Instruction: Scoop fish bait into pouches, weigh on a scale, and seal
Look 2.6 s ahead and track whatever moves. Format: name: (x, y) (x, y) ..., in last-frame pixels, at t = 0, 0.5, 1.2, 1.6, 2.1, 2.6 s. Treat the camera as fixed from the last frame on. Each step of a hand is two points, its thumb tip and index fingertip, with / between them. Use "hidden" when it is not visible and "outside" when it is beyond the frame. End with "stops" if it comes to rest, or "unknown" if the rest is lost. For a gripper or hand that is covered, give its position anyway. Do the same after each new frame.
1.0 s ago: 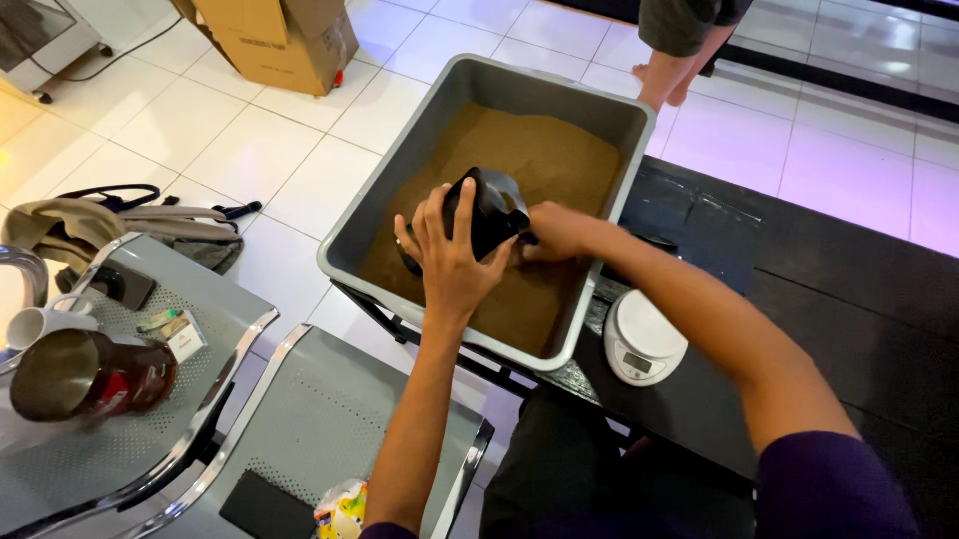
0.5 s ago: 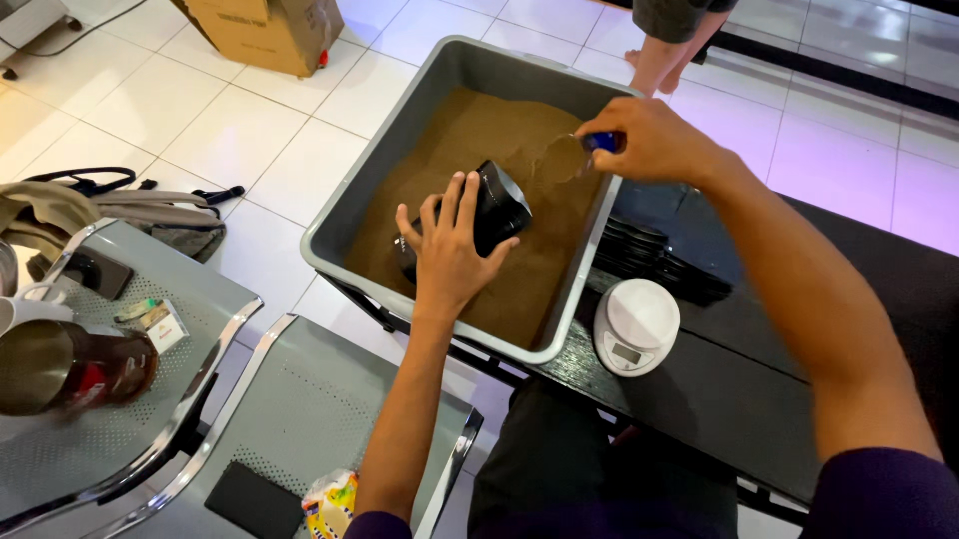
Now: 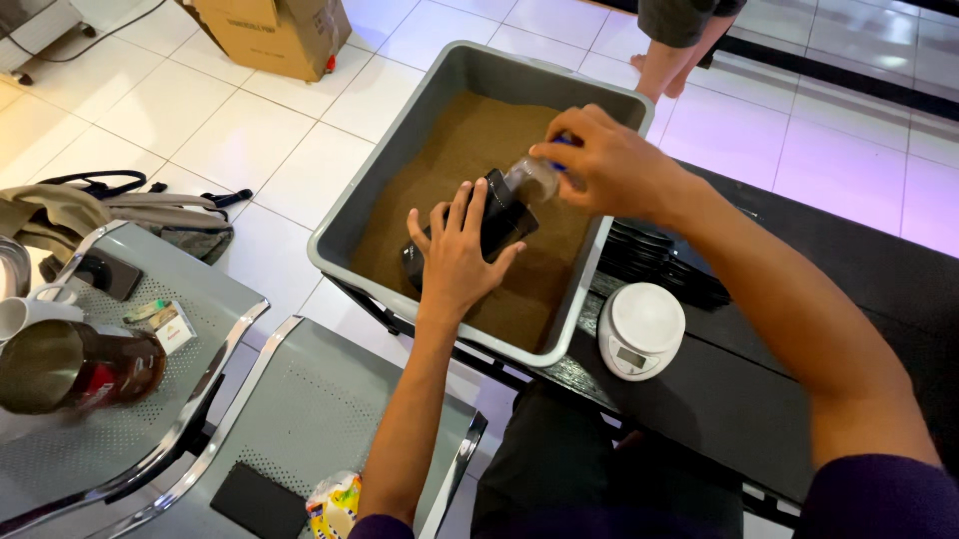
clear scoop with blue handle: (538, 174) (547, 166) (559, 157) (531, 165) (546, 179) (559, 190)
right hand: (563, 181)/(542, 155) (513, 257)/(516, 241) (587, 159)/(563, 135) (557, 170)/(536, 142) (506, 259)/(510, 245) (571, 196)/(561, 179)

